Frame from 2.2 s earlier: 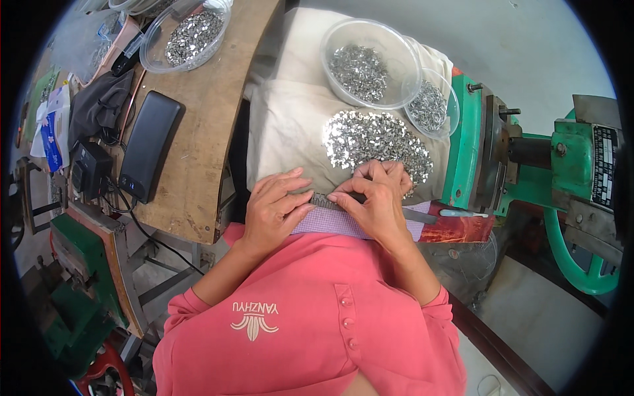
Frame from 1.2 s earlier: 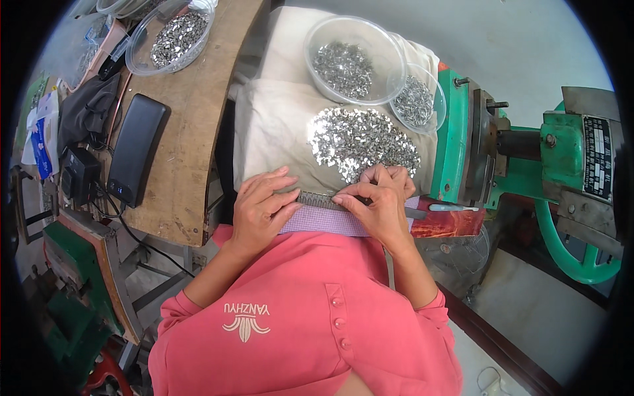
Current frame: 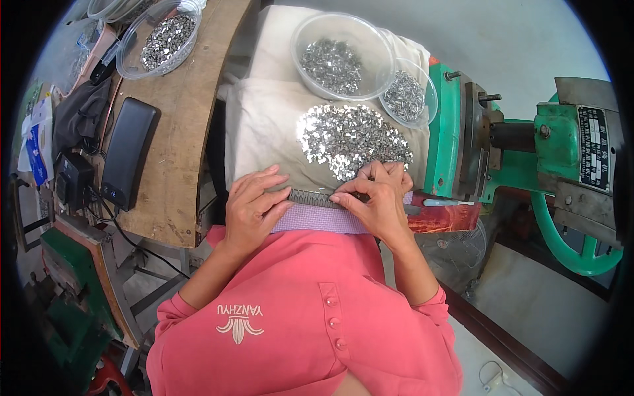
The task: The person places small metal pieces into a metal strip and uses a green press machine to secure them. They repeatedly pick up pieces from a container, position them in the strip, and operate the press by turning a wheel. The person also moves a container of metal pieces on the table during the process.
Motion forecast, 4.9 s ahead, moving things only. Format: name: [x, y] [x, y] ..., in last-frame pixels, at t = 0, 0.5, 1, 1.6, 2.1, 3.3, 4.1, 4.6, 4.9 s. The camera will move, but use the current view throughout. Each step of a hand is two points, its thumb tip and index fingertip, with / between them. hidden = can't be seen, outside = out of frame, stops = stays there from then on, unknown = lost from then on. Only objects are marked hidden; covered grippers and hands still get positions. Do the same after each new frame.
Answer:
flat metal cover bar: [411, 210] [411, 210] [411, 210] [411, 210] [411, 210] [399, 209] [312, 196] [317, 201] [321, 201]
left hand: [286, 206]/[286, 192] [286, 206]/[286, 192] [277, 200]/[277, 193] [289, 194]/[277, 190] [282, 192]/[277, 188] [280, 159]/[285, 153] [277, 189]/[268, 193] [283, 198]/[273, 200] [282, 198]/[272, 202]
right hand: [336, 201]/[343, 192] [348, 202]/[353, 192] [359, 198]/[365, 191] [423, 110]/[428, 108] [402, 182]/[407, 173] [395, 220]/[405, 208] [326, 209]/[331, 194] [332, 217]/[342, 198] [336, 217]/[346, 199]

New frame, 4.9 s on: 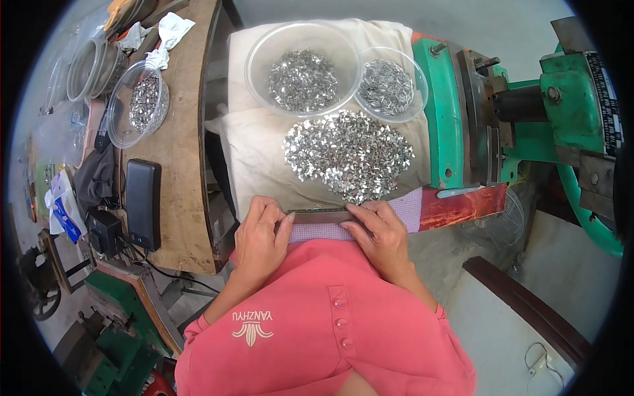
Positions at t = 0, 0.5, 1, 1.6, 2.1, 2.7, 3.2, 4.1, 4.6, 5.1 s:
slotted metal jig strip: [320, 211] [319, 211] [319, 227] [332, 223] [497, 193] [490, 199] [492, 162] [491, 159] [480, 156] [476, 130]
flat metal cover bar: [321, 217] [320, 218] [319, 224] [334, 221] [510, 200] [502, 206] [504, 167] [503, 161] [490, 156] [487, 131]
left hand: [289, 217]/[280, 222] [289, 217]/[280, 222] [294, 233]/[289, 219] [300, 228]/[301, 216] [467, 163]/[481, 155] [481, 163]/[481, 159] [458, 171]/[481, 158] [449, 178]/[480, 148] [451, 180]/[467, 119] [463, 154]/[469, 98]
right hand: [345, 226]/[352, 207] [346, 227]/[352, 209] [348, 231]/[353, 220] [354, 229]/[361, 217] [483, 210]/[500, 207] [473, 211]/[485, 209] [473, 188]/[484, 181] [494, 153]/[491, 146] [607, 247]/[607, 236] unknown

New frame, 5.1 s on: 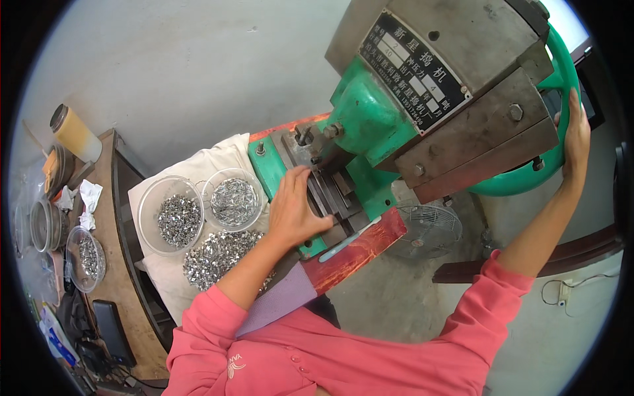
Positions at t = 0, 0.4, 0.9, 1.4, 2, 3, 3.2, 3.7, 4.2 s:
slotted metal jig strip: [321, 194] [321, 183] [319, 183] [320, 180] [322, 186] [311, 201] [322, 206] [326, 206] [330, 211]
flat metal cover bar: [323, 193] [323, 182] [321, 182] [322, 179] [324, 186] [314, 199] [325, 204] [328, 204] [335, 209]
green press handwheel: [543, 134] [548, 142] [549, 139] [554, 141] [550, 127] [505, 105] [519, 141] stops
left hand: [327, 217]/[307, 169] [327, 201]/[306, 156] [327, 202]/[305, 155] [329, 201]/[307, 154] [328, 203]/[307, 157] [313, 223]/[301, 175] [321, 228]/[308, 176] [327, 233]/[313, 178] [321, 233]/[311, 185]
right hand: [569, 87]/[560, 97] [568, 66]/[561, 81] [552, 161]/[544, 154] [575, 100]/[564, 110] [564, 145]/[554, 143] [474, 175]/[480, 178] [376, 193]/[377, 193] [346, 188]/[341, 194] [338, 232]/[353, 235]

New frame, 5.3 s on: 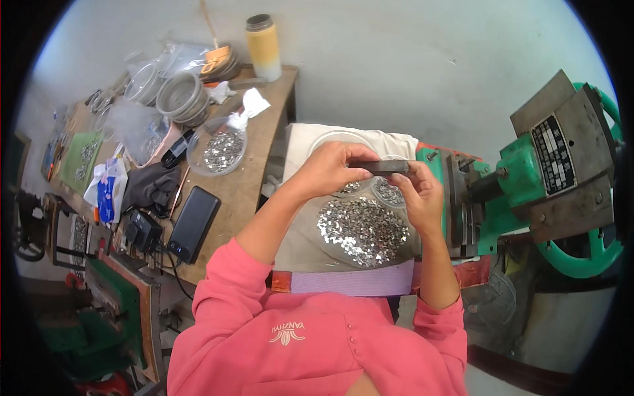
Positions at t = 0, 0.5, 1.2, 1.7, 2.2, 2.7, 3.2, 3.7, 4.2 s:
slotted metal jig strip: [377, 168] [350, 211] [342, 277] [343, 278] hidden hidden hidden [336, 277] [336, 277]
flat metal cover bar: [379, 165] [394, 260] [390, 274] hidden hidden hidden hidden hidden hidden
clear plastic bowl of metal pieces: [218, 148] [218, 148] [218, 148] [218, 148] [218, 148] [221, 150] [221, 157] [229, 161] [234, 152]
left hand: [367, 178]/[374, 162] [335, 223]/[344, 222] [326, 287]/[322, 275] [330, 288]/[328, 272] [317, 282]/[317, 268] [307, 277]/[309, 267] [293, 270]/[296, 267] [249, 253]/[251, 247] [219, 243]/[217, 239]
right hand: [394, 176]/[396, 165] [416, 248]/[414, 252] [398, 274]/[412, 266] [375, 260]/[373, 258] [255, 152]/[264, 153] [243, 158]/[250, 148] [249, 166]/[256, 155] [262, 171]/[265, 158] [272, 162]/[274, 147]

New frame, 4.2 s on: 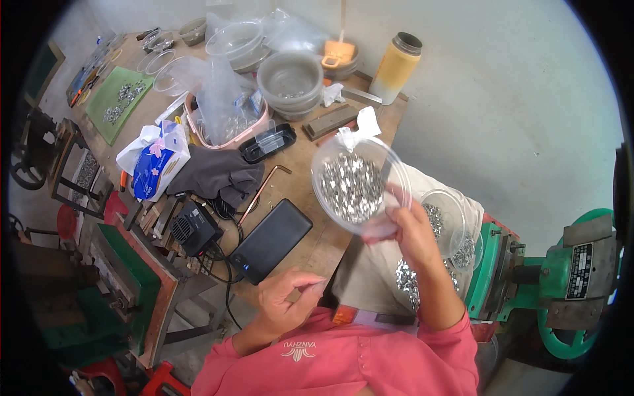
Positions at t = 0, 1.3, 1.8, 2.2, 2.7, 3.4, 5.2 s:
clear plastic bowl of metal pieces: [361, 185] [207, 134] [229, 134] stops
left hand: [317, 281]/[319, 278] [273, 281]/[272, 276] [282, 287]/[280, 282] [330, 291]/[335, 287] [371, 303]/[377, 294] [391, 326]/[399, 317] [396, 332]/[405, 327]
right hand: [392, 209]/[384, 184] [227, 117]/[239, 130] [293, 120]/[292, 124] [392, 259]/[387, 249] [375, 345]/[368, 336] [389, 357]/[382, 349] [401, 351]/[392, 344]

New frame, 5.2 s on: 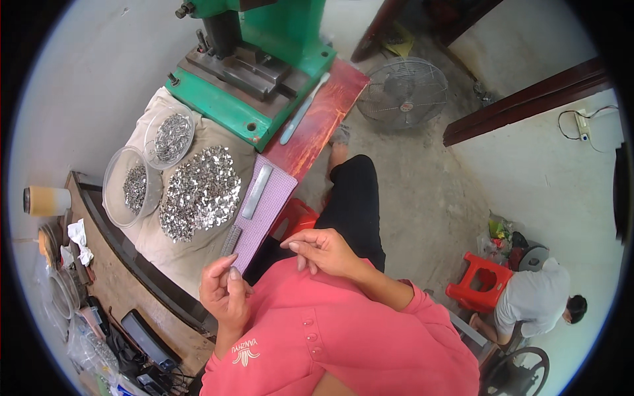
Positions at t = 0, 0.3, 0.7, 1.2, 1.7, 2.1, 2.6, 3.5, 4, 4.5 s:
left hand: [230, 269]/[227, 255] [227, 269]/[225, 254] [226, 266]/[223, 252] [224, 265]/[222, 250] [219, 265]/[218, 250] [217, 265]/[217, 249] [217, 261]/[216, 246] [218, 258]/[219, 243] [217, 260]/[218, 245] [215, 261]/[216, 247]
right hand: [290, 242]/[280, 247] [290, 238]/[280, 243] [295, 227]/[285, 232] [300, 221]/[288, 227] [298, 221]/[286, 225] [293, 220]/[282, 227] [293, 223]/[282, 229] [297, 220]/[285, 227] [295, 221]/[283, 227] [291, 220]/[279, 226]

